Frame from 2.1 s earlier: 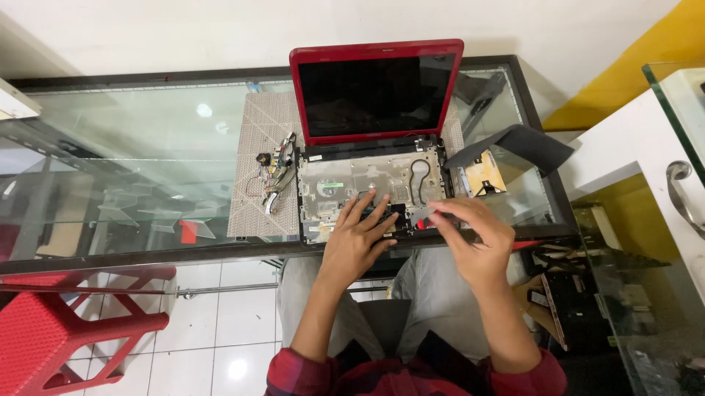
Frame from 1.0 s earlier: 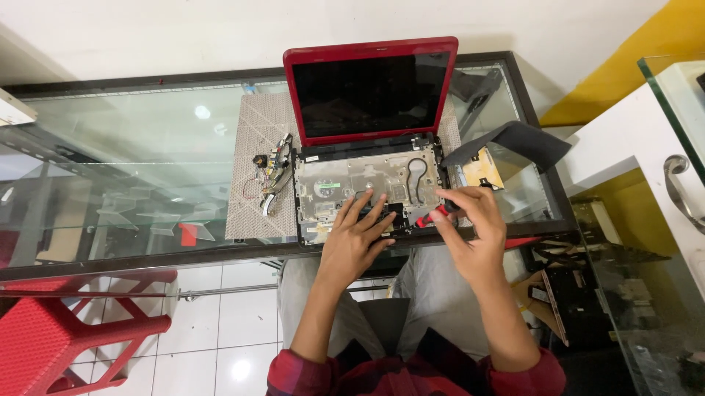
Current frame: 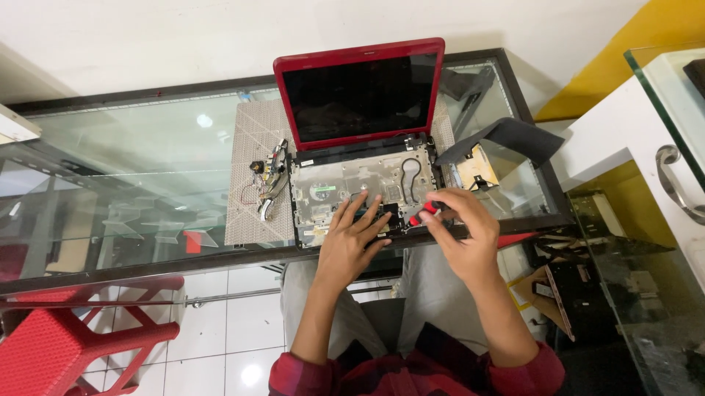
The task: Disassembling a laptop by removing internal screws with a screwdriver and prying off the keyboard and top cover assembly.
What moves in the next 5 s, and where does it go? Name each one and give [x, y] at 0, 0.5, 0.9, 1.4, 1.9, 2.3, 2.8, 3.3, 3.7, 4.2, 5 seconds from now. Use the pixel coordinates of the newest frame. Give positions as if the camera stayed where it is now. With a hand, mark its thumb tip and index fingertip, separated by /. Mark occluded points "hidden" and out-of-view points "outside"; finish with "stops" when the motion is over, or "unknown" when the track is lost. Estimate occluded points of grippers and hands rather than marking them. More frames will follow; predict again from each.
red and black screwdriver: [425, 212] [431, 205] [451, 207] [460, 208] [453, 209] [455, 208] [485, 206] [523, 197] [529, 197] [528, 197] [512, 210]
left hand: [392, 239]/[392, 214] [396, 242]/[393, 215] [402, 231]/[400, 228] [404, 226]/[401, 229] [404, 234]/[404, 231] [401, 233]/[402, 230] [401, 234]/[402, 233] [450, 222]/[449, 217] [458, 204]/[468, 202] [458, 199]/[465, 194] [384, 230]/[383, 212]
right hand: [423, 211]/[428, 194] [445, 202]/[449, 184] [465, 200]/[474, 184] [478, 201]/[487, 187] [473, 203]/[482, 187] [472, 202]/[483, 187] [504, 199]/[518, 185] [558, 192]/[573, 181] [564, 194]/[580, 183] [561, 195]/[573, 185] [540, 190]/[537, 185]

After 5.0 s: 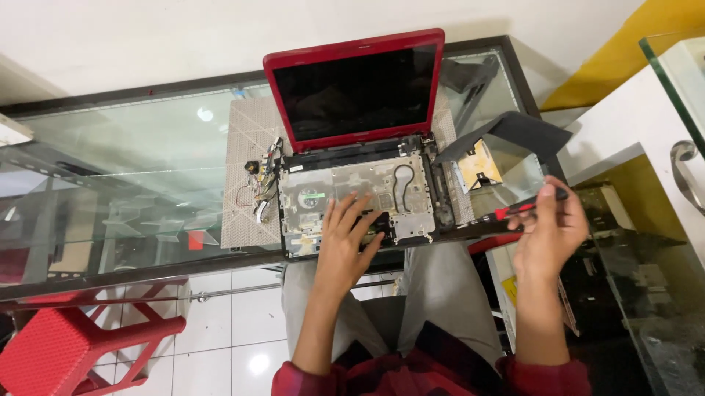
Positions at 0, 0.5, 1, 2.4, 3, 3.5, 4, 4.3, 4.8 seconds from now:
red and black screwdriver: [515, 209] [477, 219] [434, 233] [430, 239] [427, 236] [427, 236] [429, 235] [427, 231] [382, 226]
left hand: [382, 231]/[380, 212] [359, 253]/[351, 231] [384, 243]/[384, 234] [345, 229]/[343, 226] [340, 230]/[343, 227] [342, 228]/[339, 229] [351, 251]/[348, 239] stops
right hand: [545, 188]/[542, 182] [499, 193]/[497, 197] [445, 204]/[444, 214] [436, 212]/[434, 223] [434, 209]/[433, 218] [433, 208]/[432, 217] [437, 207]/[435, 216] [444, 206]/[438, 211] [396, 213]/[396, 215]

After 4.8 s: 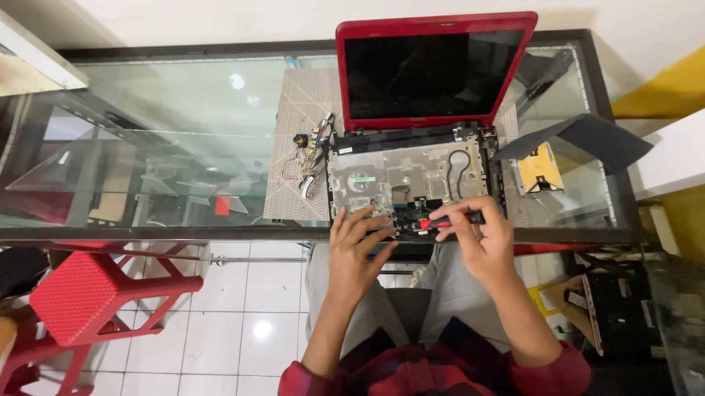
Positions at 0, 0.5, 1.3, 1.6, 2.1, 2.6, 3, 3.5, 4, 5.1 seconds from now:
red and black screwdriver: [438, 222] [435, 224] [410, 224] [404, 220] [408, 213] [400, 217] [402, 220] [400, 217] [405, 212] [403, 218]
left hand: [398, 240]/[394, 231] [398, 238]/[392, 231] [399, 237]/[393, 231] [399, 237]/[393, 230] [406, 229]/[408, 213] [402, 227]/[403, 219] [399, 221]/[405, 208] [403, 225]/[406, 206] [401, 224]/[406, 208] [404, 225]/[399, 217]
right hand: [456, 211]/[455, 212] [449, 210]/[449, 216] [406, 222]/[405, 208] [399, 224]/[396, 203] [411, 213]/[408, 187] [400, 208]/[387, 202] [412, 206]/[400, 199] [402, 205]/[384, 191] [407, 203]/[400, 170] [390, 223]/[406, 208]

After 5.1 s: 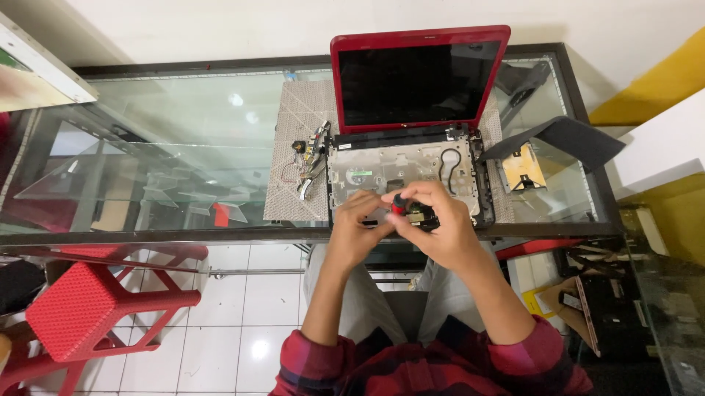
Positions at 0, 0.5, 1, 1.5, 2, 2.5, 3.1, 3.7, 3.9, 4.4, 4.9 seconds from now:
red and black screwdriver: [398, 207] [398, 207] [402, 208] [398, 205] [399, 202] [406, 199] [446, 197] [460, 186] [464, 185] [432, 197] [421, 203]
left hand: [400, 218]/[394, 211] [401, 221]/[397, 210] [405, 221]/[403, 207] [396, 219]/[395, 204] [397, 218]/[394, 204] [386, 228]/[388, 221] [388, 223]/[385, 227] [391, 224]/[389, 224] [389, 224]/[391, 223] [386, 228]/[383, 223] [387, 228]/[382, 225]
right hand: [386, 212]/[401, 197] [395, 211]/[398, 202] [402, 201]/[397, 186] [390, 210]/[385, 185] [392, 208]/[390, 186] [407, 196]/[407, 182] [453, 191]/[459, 175] [477, 180]/[490, 164] [489, 177]/[505, 163] [446, 197]/[458, 172] [433, 202]/[441, 179]

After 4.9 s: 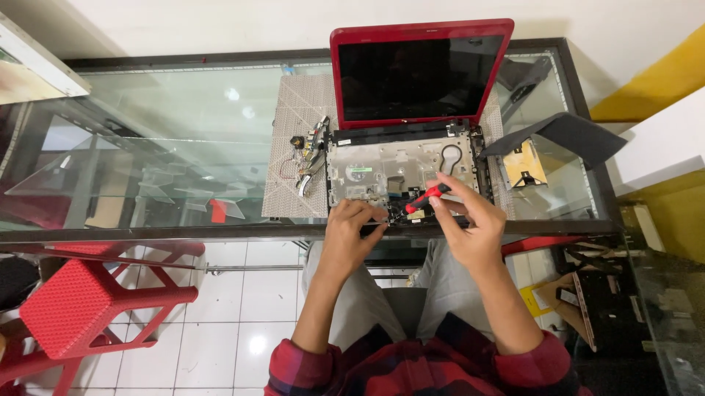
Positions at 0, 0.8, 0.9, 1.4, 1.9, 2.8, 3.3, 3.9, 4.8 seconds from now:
red and black screwdriver: [422, 200] [400, 206] [397, 210] [392, 205] [398, 208] [398, 210] [399, 216] [406, 203] [402, 207]
left hand: [386, 226]/[382, 222] [395, 218]/[402, 203] [399, 218]/[399, 204] [401, 212]/[387, 201] [394, 216]/[398, 206] [398, 224]/[402, 209] [409, 224]/[409, 208] [404, 218]/[396, 201] [408, 217]/[402, 209]
right hand: [434, 200]/[442, 176] [391, 210]/[387, 194] [400, 205]/[394, 200] [397, 203]/[388, 201] [399, 199]/[384, 191] [389, 210]/[381, 193] [404, 210]/[393, 207] [405, 204]/[403, 185] [393, 203]/[405, 192]

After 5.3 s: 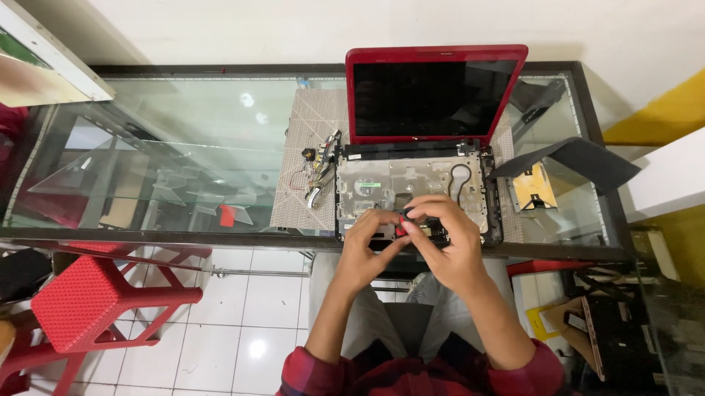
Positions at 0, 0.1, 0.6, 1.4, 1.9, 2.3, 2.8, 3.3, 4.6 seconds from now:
red and black screwdriver: [403, 223] [404, 222] [405, 220] [400, 226] [413, 215] [425, 214] [452, 203] [462, 201] [480, 208]
left hand: [412, 239]/[404, 224] [405, 235]/[407, 221] [393, 230]/[402, 219] [405, 237]/[399, 224] [384, 229]/[392, 222] [390, 238]/[394, 233] [404, 238]/[404, 226] [393, 230]/[395, 226] [396, 223]/[402, 209]
right hand: [406, 221]/[408, 215] [411, 220]/[410, 214] [408, 215]/[401, 200] [400, 226]/[398, 220] [420, 210]/[418, 208] [437, 206]/[435, 202] [478, 190]/[489, 187] [492, 188]/[502, 187] [500, 198]/[506, 197]

